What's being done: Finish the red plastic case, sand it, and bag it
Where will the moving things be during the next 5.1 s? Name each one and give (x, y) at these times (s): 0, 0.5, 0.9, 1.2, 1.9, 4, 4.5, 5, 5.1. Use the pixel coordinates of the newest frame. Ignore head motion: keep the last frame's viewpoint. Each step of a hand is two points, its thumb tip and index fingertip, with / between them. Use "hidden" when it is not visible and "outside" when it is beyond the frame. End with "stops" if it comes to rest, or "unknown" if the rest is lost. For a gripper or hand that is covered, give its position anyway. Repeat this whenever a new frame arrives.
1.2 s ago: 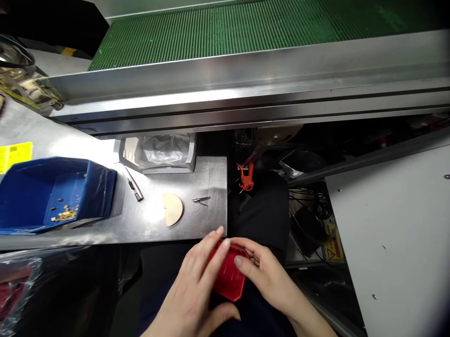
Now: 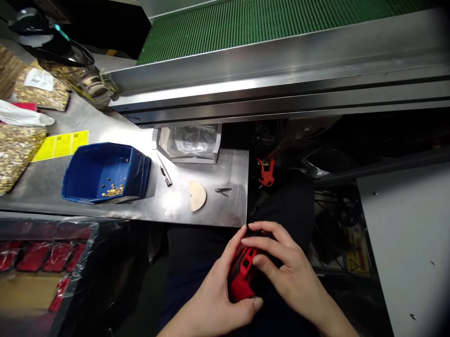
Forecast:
red and black plastic case: (243, 275) (226, 303) (216, 294) (214, 290) (213, 299) hidden (226, 297) (244, 315) (238, 318)
left hand: (258, 303)/(244, 230) (191, 317)/(229, 245) (177, 305)/(225, 248) (176, 300)/(225, 247) outside/(233, 286) unknown
right hand: (255, 257)/(245, 240) (225, 199)/(225, 190) (223, 197)/(223, 190) (223, 197)/(223, 190) (213, 247)/(211, 267) (234, 243)/(224, 258) (249, 233)/(239, 250) (247, 231)/(241, 244) (242, 215)/(236, 220)

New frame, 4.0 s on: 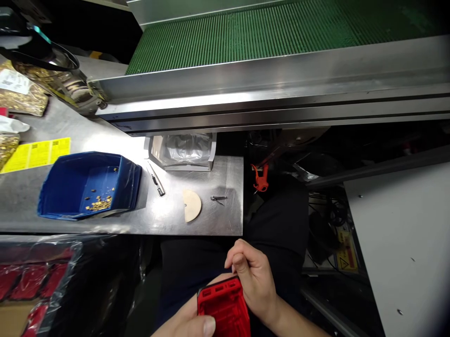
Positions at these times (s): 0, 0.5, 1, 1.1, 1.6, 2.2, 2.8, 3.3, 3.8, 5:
red and black plastic case: hidden (228, 317) (247, 335) outside outside (218, 318) (223, 315) (227, 319) (227, 315) (216, 303)
small metal nail clipper: (219, 199) (219, 199) (219, 199) (219, 199) (227, 208) (215, 284) (217, 284) (219, 288) (220, 283) (220, 297)
right hand: (235, 258)/(224, 273) (249, 244)/(239, 262) (247, 242)/(240, 255) (240, 225)/(234, 230) (224, 215)/(225, 211) (223, 292)/(211, 283) (225, 290)/(212, 279) (228, 289)/(218, 287) (229, 288)/(217, 281) (223, 305)/(220, 302)

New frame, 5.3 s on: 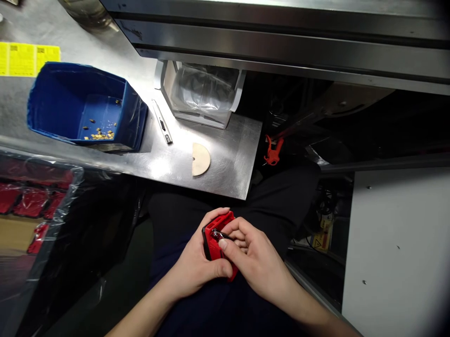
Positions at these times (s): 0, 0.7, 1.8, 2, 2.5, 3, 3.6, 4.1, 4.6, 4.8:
red and black plastic case: (219, 243) (221, 242) (225, 250) (225, 249) (226, 248) (214, 234) (217, 232) (224, 231) (224, 235) (225, 236)
small metal nail clipper: (220, 236) (221, 234) (224, 234) (224, 233) (239, 174) (228, 169) stops
left hand: (232, 273)/(227, 211) (235, 264)/(228, 210) (238, 270)/(233, 213) (236, 265)/(232, 212) (228, 257)/(225, 212) (195, 211)/(208, 209) (198, 198)/(213, 196) (230, 258)/(218, 198) (232, 264)/(202, 194) (234, 263)/(205, 196)
right hand: (222, 241)/(221, 240) (223, 236)/(224, 240) (230, 237)/(219, 235) (231, 236)/(221, 233) (238, 178)/(237, 173) (230, 239)/(227, 228) (232, 259)/(228, 260) (236, 256)/(233, 260) (240, 274)/(232, 264) (239, 253)/(242, 264)

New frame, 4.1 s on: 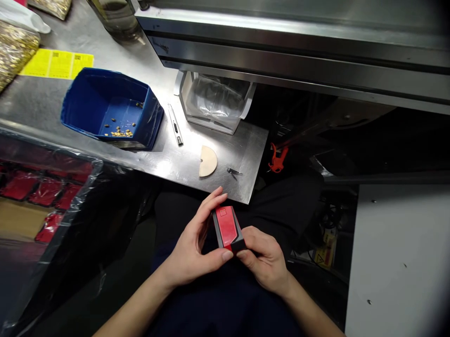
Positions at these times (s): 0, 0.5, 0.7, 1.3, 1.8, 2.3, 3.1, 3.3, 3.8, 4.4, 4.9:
red and black plastic case: (228, 229) (228, 233) (229, 234) (223, 227) (221, 241) (222, 244) (223, 244) (222, 243) (221, 243) (220, 232) (226, 222)
left hand: (233, 255)/(224, 197) (234, 262)/(210, 192) (236, 261)/(212, 194) (231, 248)/(204, 187) (232, 218)/(233, 225) (232, 215)/(234, 221) (230, 214)/(232, 219) (229, 213)/(231, 217) (228, 212)/(231, 218) (215, 202)/(228, 206) (224, 209)/(232, 201)
right hand: (238, 255)/(235, 259) (242, 270)/(234, 263) (241, 252)/(243, 265) (246, 251)/(238, 256) (220, 259)/(227, 263) (231, 239)/(229, 248) (234, 242)/(231, 238) (234, 242)/(231, 237) (234, 240)/(230, 238) (222, 252)/(224, 250) (227, 237)/(225, 241)

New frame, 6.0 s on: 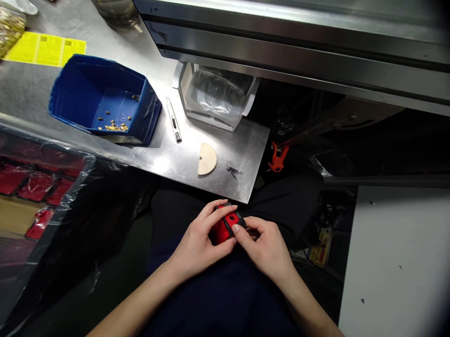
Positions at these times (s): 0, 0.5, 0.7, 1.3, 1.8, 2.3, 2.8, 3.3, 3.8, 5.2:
left hand: (233, 238)/(237, 208) (233, 238)/(237, 211) (233, 235)/(234, 212) (233, 234)/(234, 207) (233, 233)/(223, 203) (233, 237)/(223, 207) (236, 242)/(225, 206) (230, 245)/(223, 210) (236, 244)/(223, 207) (193, 203)/(209, 208)
right hand: (234, 226)/(236, 239) (234, 230)/(232, 238) (233, 236)/(226, 233) (236, 222)/(231, 208) (231, 215)/(223, 212) (230, 213)/(223, 215) (238, 234)/(231, 225) (222, 253)/(221, 221) (256, 230)/(247, 225) (250, 218)/(241, 223)

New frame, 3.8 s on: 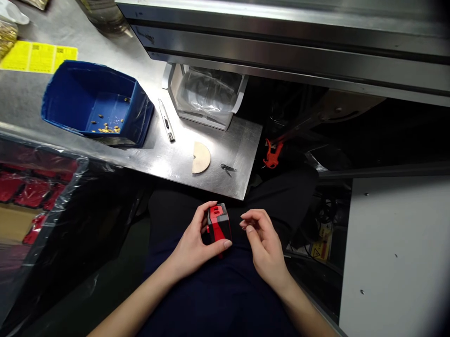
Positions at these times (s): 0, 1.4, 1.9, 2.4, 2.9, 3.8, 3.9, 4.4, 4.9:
red and black plastic case: (219, 227) (223, 225) (168, 208) (153, 263) (171, 260) (187, 257) (187, 254) (182, 260) (184, 259)
beige half-round sanding pad: (201, 157) (201, 157) (201, 157) (194, 159) (200, 262) (200, 269) (188, 272) (208, 264) (191, 270)
left hand: (230, 239)/(217, 203) (187, 200)/(203, 205) (137, 212)/(168, 182) (135, 264)/(168, 225) (159, 220)/(188, 221) (185, 218)/(202, 224) (187, 217)/(204, 224) (186, 218)/(202, 226) (184, 220)/(201, 227)
right hand: (250, 224)/(241, 220) (243, 212)/(234, 218) (196, 208)/(192, 212) (188, 163)/(202, 153) (202, 275)/(200, 264) (201, 277)/(210, 268) (202, 277)/(209, 267) (201, 275)/(212, 267) (199, 279)/(209, 269)

